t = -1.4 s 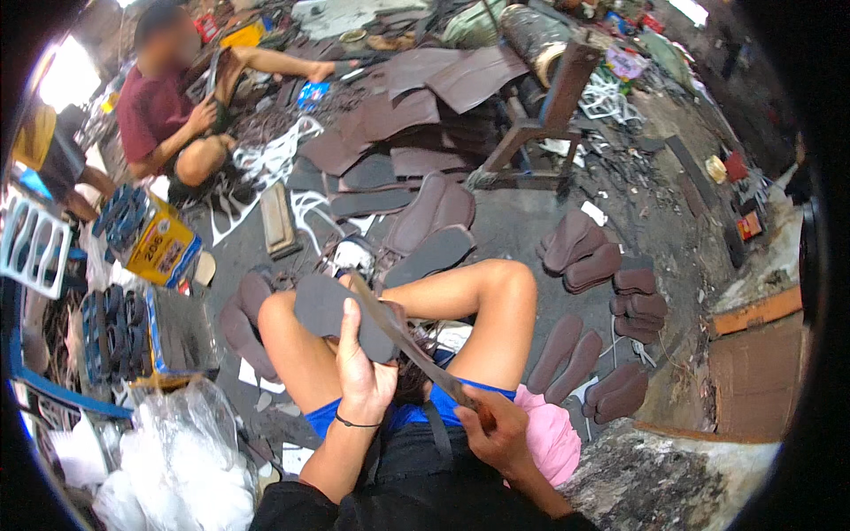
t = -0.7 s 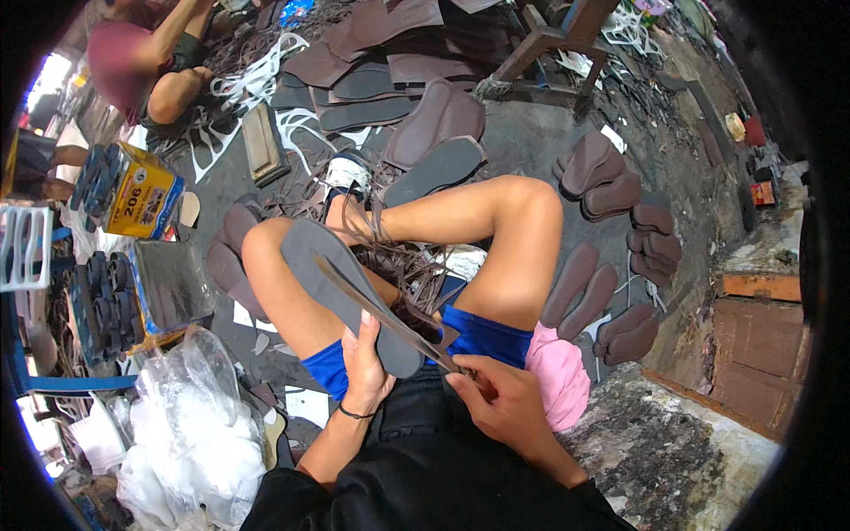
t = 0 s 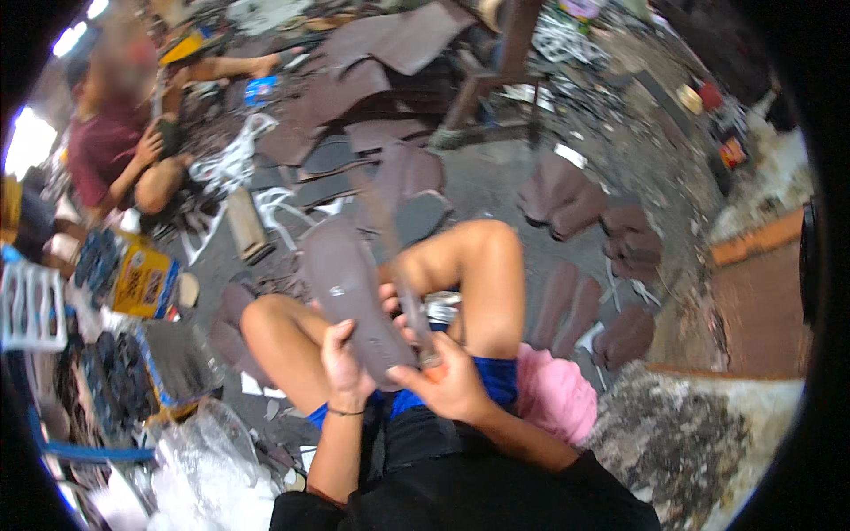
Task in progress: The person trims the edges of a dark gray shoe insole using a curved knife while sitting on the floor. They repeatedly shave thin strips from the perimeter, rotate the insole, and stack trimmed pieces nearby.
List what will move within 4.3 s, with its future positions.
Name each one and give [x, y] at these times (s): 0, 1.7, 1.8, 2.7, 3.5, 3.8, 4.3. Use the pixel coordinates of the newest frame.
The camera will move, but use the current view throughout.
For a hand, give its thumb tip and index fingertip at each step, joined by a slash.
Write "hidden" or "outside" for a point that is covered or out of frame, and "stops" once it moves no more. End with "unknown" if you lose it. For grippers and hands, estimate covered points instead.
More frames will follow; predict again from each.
curved knife with orange handle: [402, 285] [371, 185] [349, 195] [260, 238] [246, 224] [255, 237] [256, 231]
left hand: [346, 323]/[384, 290] [312, 247]/[285, 249] [296, 243]/[264, 248] [275, 266]/[236, 268] stops
right hand: [396, 372]/[406, 340] [399, 208]/[392, 213] [376, 212]/[371, 217] [273, 236]/[283, 240] [269, 223]/[255, 214] [285, 237]/[265, 231] [286, 235]/[269, 228]

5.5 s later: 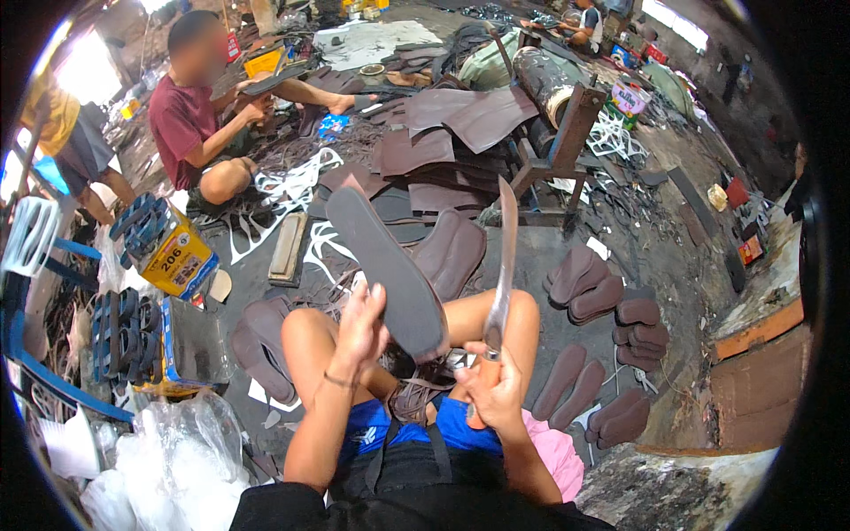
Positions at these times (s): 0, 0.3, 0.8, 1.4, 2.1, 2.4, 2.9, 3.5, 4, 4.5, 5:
curved knife with orange handle: [501, 303] [447, 328] [490, 355] [438, 385] [423, 385] [401, 373] [396, 387] [355, 327] [359, 305] [405, 420] [398, 398]
gray and brown insole: [389, 269] [379, 354] [401, 359] [359, 326] [358, 346] [357, 357] [354, 368] [352, 376] [370, 412] [346, 432] [361, 434]
left hand: [381, 285]/[388, 265] [368, 340]/[365, 321] [385, 334]/[384, 319] [371, 329]/[384, 320] [368, 357]/[384, 351] [365, 374]/[377, 369] [353, 389]/[371, 389] [355, 405]/[366, 401] [365, 379]/[358, 355] [326, 366]/[340, 363] [359, 385]/[372, 387]
right hand: [460, 368]/[473, 353] [434, 418]/[441, 398] [464, 429]/[473, 409] [481, 439]/[488, 418] [451, 424]/[455, 403] [429, 407]/[431, 385] [431, 425]/[432, 404] [388, 362]/[390, 344] [377, 374]/[379, 359] [453, 451]/[454, 427] [472, 420]/[470, 396]

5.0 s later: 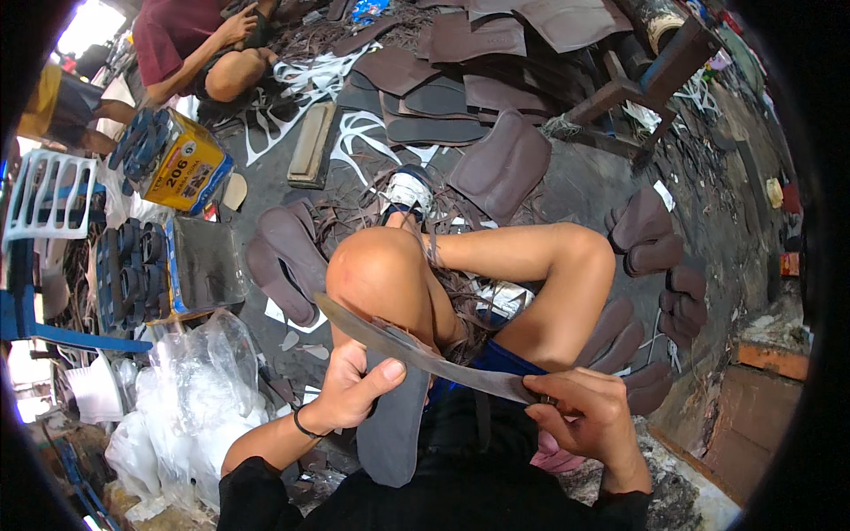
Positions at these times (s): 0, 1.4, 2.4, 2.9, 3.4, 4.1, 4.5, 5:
curved knife with orange handle: [445, 368] [474, 304] [448, 375] [454, 246] [479, 329] [400, 312] [428, 341] [444, 446]
gray and brown insole: [393, 412] [404, 277] [400, 329] [413, 342] [382, 380] [399, 404] [377, 412] [396, 485]
left hand: [400, 363]/[414, 352] [404, 259]/[434, 240] [393, 342]/[417, 351] [428, 380]/[430, 371] [347, 296]/[363, 273] [385, 332]/[392, 310] [382, 371]/[389, 337] [426, 470]/[433, 446]
right hand: [529, 411]/[534, 382] [507, 385]/[525, 361] [489, 421]/[494, 401] [461, 309]/[457, 301] [506, 391]/[520, 363] [458, 371]/[463, 342] [496, 400]/[498, 370] [513, 474]/[513, 453]

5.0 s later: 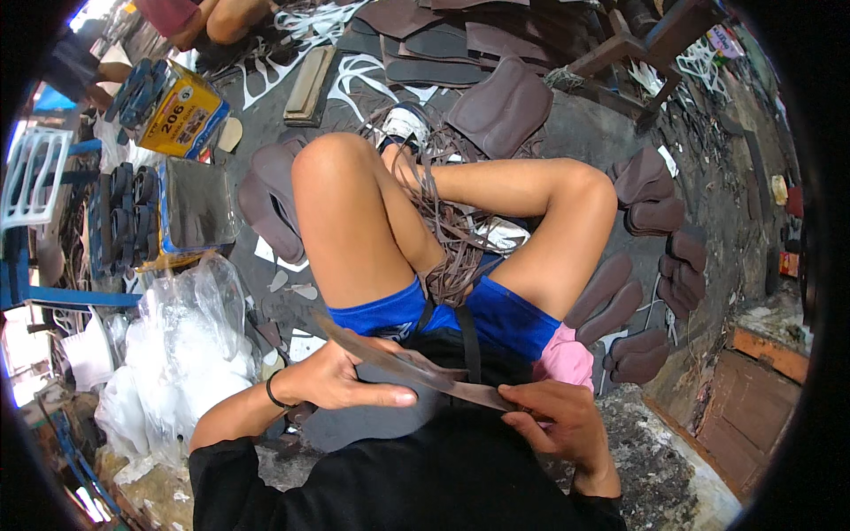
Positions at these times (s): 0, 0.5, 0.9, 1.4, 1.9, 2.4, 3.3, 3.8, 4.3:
curved knife with orange handle: [432, 381] [515, 322] [461, 240] [632, 268] [678, 331] [625, 281] [584, 187] [530, 230] [624, 237]
gray and brown insole: [372, 412] [380, 378] [334, 240] [605, 201] [705, 276] stops
brown sheet with two gray insoles: [499, 109] [499, 109] [499, 109] [499, 109] [499, 109] [500, 103] [488, 210] [501, 237] [542, 248]
left hand: [410, 404]/[419, 378] [407, 359]/[407, 326] [280, 131]/[317, 145] [390, 134]/[407, 137] [401, 139]/[412, 141] [467, 135]/[442, 101] [464, 184]/[446, 165] [506, 243]/[490, 223] [488, 284]/[478, 242]
right hand: [507, 418]/[507, 393] [515, 350]/[507, 326] [424, 333]/[421, 317] [591, 279]/[589, 274] [690, 315]/[675, 319] [605, 283]/[592, 289] [535, 233]/[541, 214] [515, 253]/[542, 237] [558, 269]/[580, 267]

